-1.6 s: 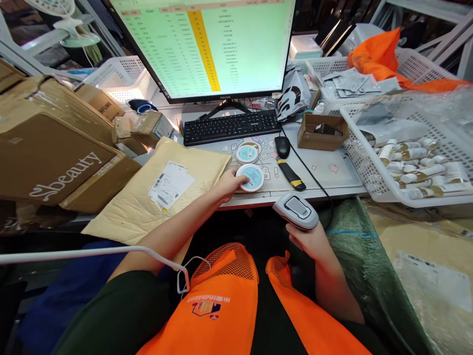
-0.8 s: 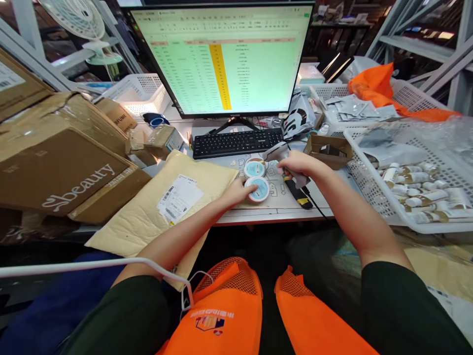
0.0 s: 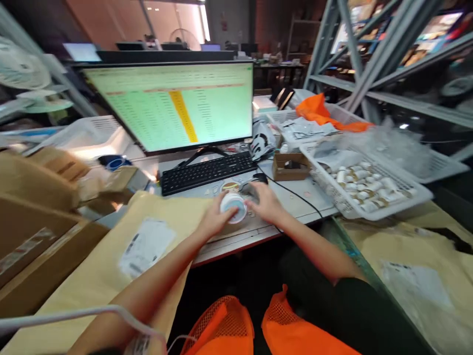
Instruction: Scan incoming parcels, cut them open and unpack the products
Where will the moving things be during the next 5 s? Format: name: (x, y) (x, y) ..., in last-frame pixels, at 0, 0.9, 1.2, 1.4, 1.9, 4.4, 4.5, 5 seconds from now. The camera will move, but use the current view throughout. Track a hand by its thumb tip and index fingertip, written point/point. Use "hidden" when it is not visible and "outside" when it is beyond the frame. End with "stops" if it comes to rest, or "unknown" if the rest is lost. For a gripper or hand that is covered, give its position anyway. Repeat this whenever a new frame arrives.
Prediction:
grey barcode scanner: (252, 192) (249, 202) (248, 204) (247, 207) (247, 207) hidden hidden (296, 195)
yellow padded envelope: (133, 261) (133, 261) (133, 261) (133, 261) (149, 292) (91, 257) (89, 259) (167, 258)

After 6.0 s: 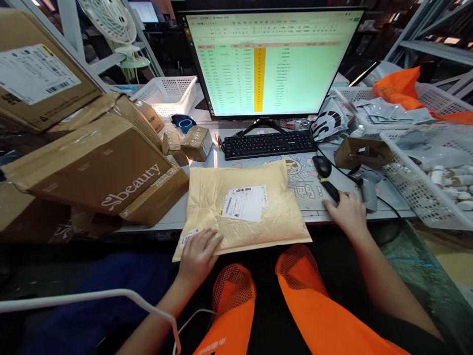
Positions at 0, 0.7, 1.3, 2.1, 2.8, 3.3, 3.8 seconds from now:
yellow padded envelope: (242, 209) (245, 171) (249, 195) (224, 214) (250, 209) (261, 247) (261, 276)
black and yellow utility knife: (330, 189) (364, 189) (333, 161) (335, 187) stops
white plastic product bag: hidden hidden hidden hidden (282, 186) (284, 203) (283, 231)
left hand: (216, 246)/(223, 238) (205, 137)/(199, 148) (232, 171)/(227, 174) (277, 157)/(259, 165) (243, 143)/(229, 154) (285, 284)/(254, 266) (186, 262)/(152, 274)
right hand: (327, 195)/(337, 189) (356, 203)/(355, 185) (346, 174)/(348, 149) (270, 181)/(272, 173) (286, 207)/(287, 197) (265, 270)/(281, 252) (335, 277)/(352, 275)

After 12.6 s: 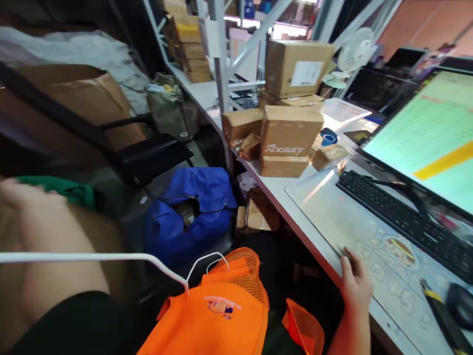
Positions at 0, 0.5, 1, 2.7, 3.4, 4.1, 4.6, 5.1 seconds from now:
black and yellow utility knife: (447, 320) (447, 320) (447, 320) (447, 320) (447, 320) (430, 309) (420, 302) (347, 252)
brown Sbeauty cardboard box: (290, 133) hidden hidden (346, 198) (328, 200) (329, 202) (327, 195) (325, 196)
right hand: (342, 257)/(342, 250) outside outside (423, 348)/(422, 343) unknown

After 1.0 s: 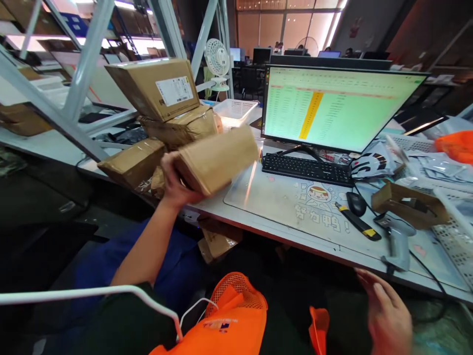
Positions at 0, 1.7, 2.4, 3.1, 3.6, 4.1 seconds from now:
grey barcode scanner: (398, 238) (375, 246) (398, 245) (420, 245) stops
black and yellow utility knife: (358, 223) (358, 223) (358, 223) (349, 220) (341, 217) (291, 223)
brown Sbeauty cardboard box: hidden (269, 181) (255, 194) (258, 194) (252, 190) (252, 192)
right hand: (372, 279)/(362, 271) (350, 254)/(350, 248) unknown

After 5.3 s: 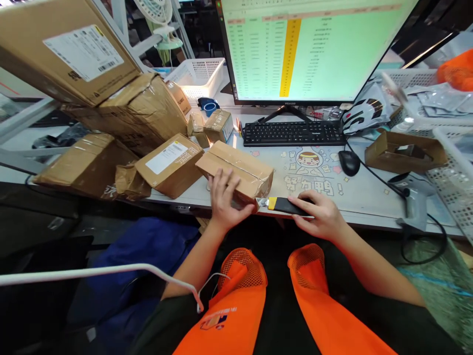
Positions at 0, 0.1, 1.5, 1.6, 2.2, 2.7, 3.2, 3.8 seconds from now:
black and yellow utility knife: (285, 205) (286, 203) (327, 174) (386, 174) (287, 192) (346, 179) (350, 203) (350, 203)
brown Sbeauty cardboard box: (236, 172) (238, 170) (274, 180) (275, 182) (278, 182) (277, 182) (268, 179) (274, 189)
pale blue product box: hidden hidden hidden hidden hidden hidden (274, 177) (270, 191)
left hand: (248, 195)/(236, 175) (256, 200)/(242, 179) (258, 200)/(253, 187) (258, 195)/(255, 186) (271, 194)/(265, 154) (272, 170)/(275, 149) (262, 145)/(269, 142) (266, 212)/(247, 200)
right hand: (295, 213)/(285, 198) (295, 211)/(285, 196) (343, 183)/(341, 171) (375, 178)/(378, 171) (295, 199)/(290, 188) (349, 182)/(351, 177) (284, 193)/(290, 176) (293, 180)/(302, 166)

